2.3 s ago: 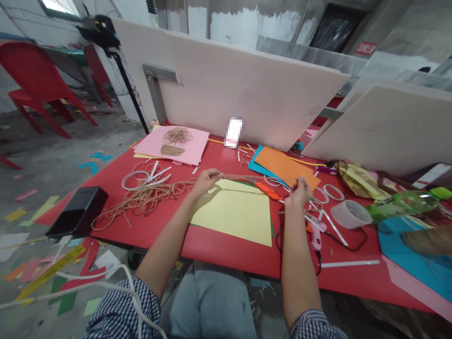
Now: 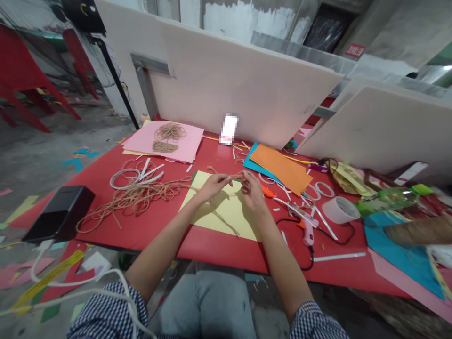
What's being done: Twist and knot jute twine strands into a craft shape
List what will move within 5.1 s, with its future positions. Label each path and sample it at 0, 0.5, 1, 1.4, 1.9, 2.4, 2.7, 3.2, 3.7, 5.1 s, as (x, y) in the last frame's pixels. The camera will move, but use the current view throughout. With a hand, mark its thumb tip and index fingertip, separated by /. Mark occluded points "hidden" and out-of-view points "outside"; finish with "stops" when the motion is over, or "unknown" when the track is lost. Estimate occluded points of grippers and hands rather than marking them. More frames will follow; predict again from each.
orange-handled snips: (268, 192) (254, 180) (243, 181) (245, 178) (244, 178) (243, 182) (245, 184) (252, 186) (262, 190) (262, 190)
bunch of jute twine strands: (232, 179) (217, 187) (217, 188) (226, 188) (225, 185) (215, 173) (227, 177) (233, 181) (239, 181) (274, 163)
left hand: (233, 176)/(230, 186) (220, 177)/(222, 184) (219, 176)/(220, 184) (228, 181)/(227, 187) (225, 178)/(225, 184) (216, 165)/(214, 176) (228, 174)/(224, 185) (233, 180)/(230, 189) (221, 184)/(213, 190) (213, 157)/(219, 153)
right hand: (243, 172)/(241, 174) (254, 182)/(260, 180) (238, 181)/(241, 179) (240, 177)/(244, 174) (237, 175)/(241, 175) (241, 182)/(244, 181) (234, 181)/(236, 178) (232, 175)/(231, 179) unknown

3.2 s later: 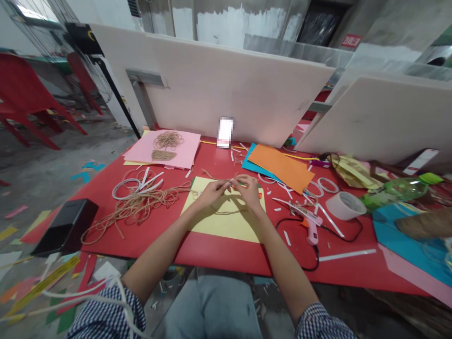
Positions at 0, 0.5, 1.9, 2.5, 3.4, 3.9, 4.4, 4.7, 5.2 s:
bunch of jute twine strands: (232, 184) (238, 183) (268, 163) (259, 177) (227, 189) (219, 188) (211, 189) (219, 191) (225, 193)
left hand: (231, 182)/(229, 191) (219, 187)/(213, 193) (208, 162)/(215, 157) (228, 189)/(221, 198) (222, 182)/(214, 192) (223, 186)/(213, 195) (217, 169)/(219, 181) (224, 175)/(222, 187) (228, 186)/(226, 196)

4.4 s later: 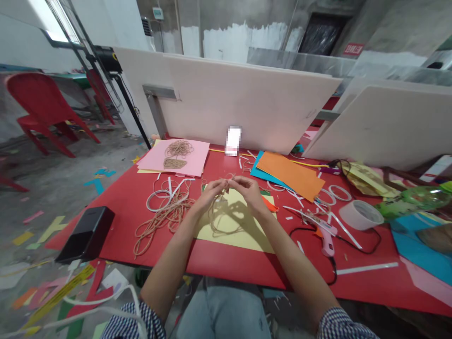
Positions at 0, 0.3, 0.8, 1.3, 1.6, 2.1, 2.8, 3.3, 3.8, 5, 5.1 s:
orange-handled snips: (269, 204) (269, 204) (269, 204) (261, 194) (254, 190) (251, 192) (264, 194) (278, 199) stops
bunch of jute twine strands: (223, 198) (230, 200) (235, 202) (219, 234) (220, 234) (221, 237) (220, 231) (233, 205) (223, 211) (235, 205) (235, 205)
left hand: (229, 179)/(229, 189) (235, 184)/(233, 196) (238, 195)/(236, 204) (227, 189)/(228, 197) (224, 189)/(225, 197) (230, 192)/(230, 201) (230, 190)/(228, 200) (239, 195)/(236, 205) (218, 182)/(219, 187) (245, 189)/(237, 200) (245, 189)/(239, 200)
right hand: (227, 182)/(228, 186) (234, 189)/(236, 196) (241, 191)/(241, 195) (255, 195)/(261, 193) (248, 190)/(250, 189) (243, 193)/(246, 189) (262, 195)/(264, 192) (242, 192)/(237, 193) (249, 190)/(248, 195) (245, 189)/(242, 191) (244, 190)/(241, 194)

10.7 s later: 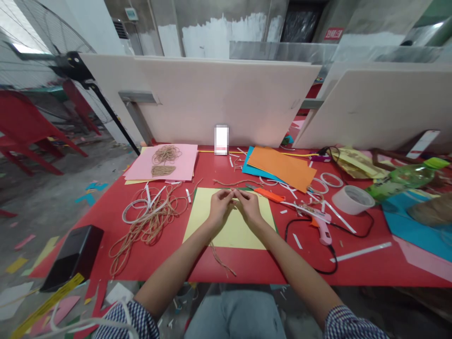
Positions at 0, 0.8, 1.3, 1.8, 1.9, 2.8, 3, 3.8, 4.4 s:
bunch of jute twine strands: (230, 202) (226, 208) (244, 204) (252, 231) (252, 229) (228, 223) (226, 223) (228, 231) (232, 237)
left hand: (237, 191)/(234, 195) (238, 194)/(238, 203) (238, 220)/(233, 235) (242, 309)/(237, 327) (228, 269)/(227, 284) (236, 194)/(233, 203) (229, 193)/(229, 202) (231, 198)/(231, 206) (239, 198)/(240, 201)
right hand: (233, 190)/(229, 193) (244, 182)/(245, 188) (269, 174)/(267, 181) (241, 183)/(244, 190) (236, 187)/(239, 193) (243, 185)/(242, 191) (242, 189)/(237, 186) (234, 199)/(233, 203) (237, 189)/(238, 192)

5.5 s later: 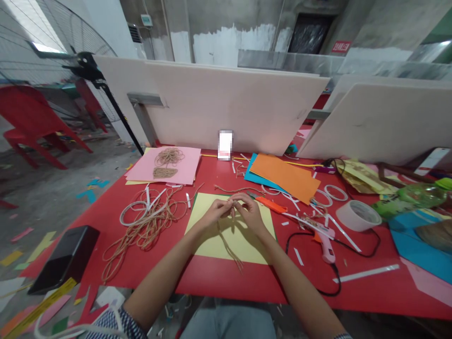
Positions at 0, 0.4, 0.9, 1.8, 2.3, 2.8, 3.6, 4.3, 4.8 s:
bunch of jute twine strands: (226, 231) (228, 232) (226, 239) (227, 239) (227, 238) (228, 233) (229, 236) (230, 235) (232, 246)
left hand: (235, 200)/(232, 218) (234, 201)/(232, 205) (232, 209)/(230, 209) (229, 204)/(229, 205) (231, 201)/(232, 206) (235, 199)/(234, 205) (235, 203)/(236, 211) (237, 202)/(237, 208) (245, 203)/(241, 214)
right hand: (232, 200)/(229, 203) (237, 198)/(235, 204) (237, 202)/(238, 208) (233, 200)/(234, 204) (235, 201)/(236, 205) (238, 200)/(237, 199) (245, 193)/(245, 199) (242, 192)/(237, 197) (242, 190)/(240, 198)

